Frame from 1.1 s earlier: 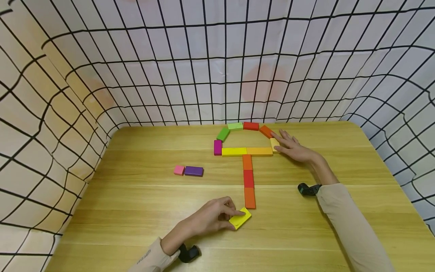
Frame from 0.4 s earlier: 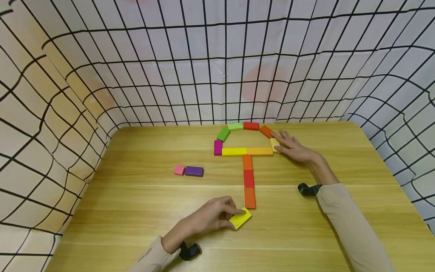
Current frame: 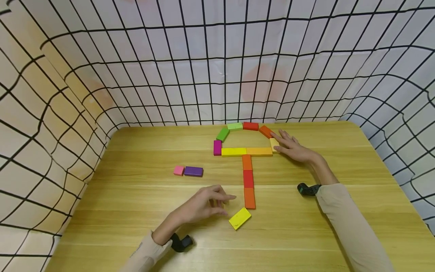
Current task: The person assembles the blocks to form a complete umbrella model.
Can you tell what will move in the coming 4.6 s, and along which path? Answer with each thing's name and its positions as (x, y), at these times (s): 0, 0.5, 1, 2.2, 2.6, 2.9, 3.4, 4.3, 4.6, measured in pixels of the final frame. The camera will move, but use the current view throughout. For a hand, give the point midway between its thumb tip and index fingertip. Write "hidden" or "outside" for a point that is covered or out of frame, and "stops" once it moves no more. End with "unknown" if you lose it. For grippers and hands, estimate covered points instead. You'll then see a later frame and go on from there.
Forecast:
purple rectangular block: (194, 172) (194, 172) (193, 172) (209, 193) (216, 206) (217, 212) stops
left hand: (234, 205) (200, 173) (197, 172) (212, 193) (218, 205) (220, 211) stops

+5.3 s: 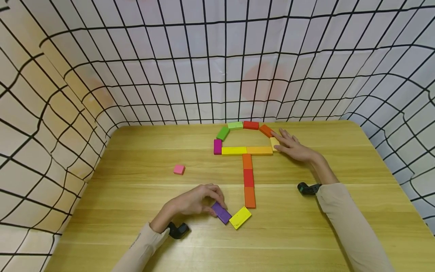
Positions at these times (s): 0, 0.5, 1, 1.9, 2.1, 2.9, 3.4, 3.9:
small pink block: (179, 169) (179, 169) (179, 170) (186, 176) (196, 182) (211, 200) stops
left hand: (225, 212) (202, 175) (185, 170) (191, 175) (202, 183) (218, 202) stops

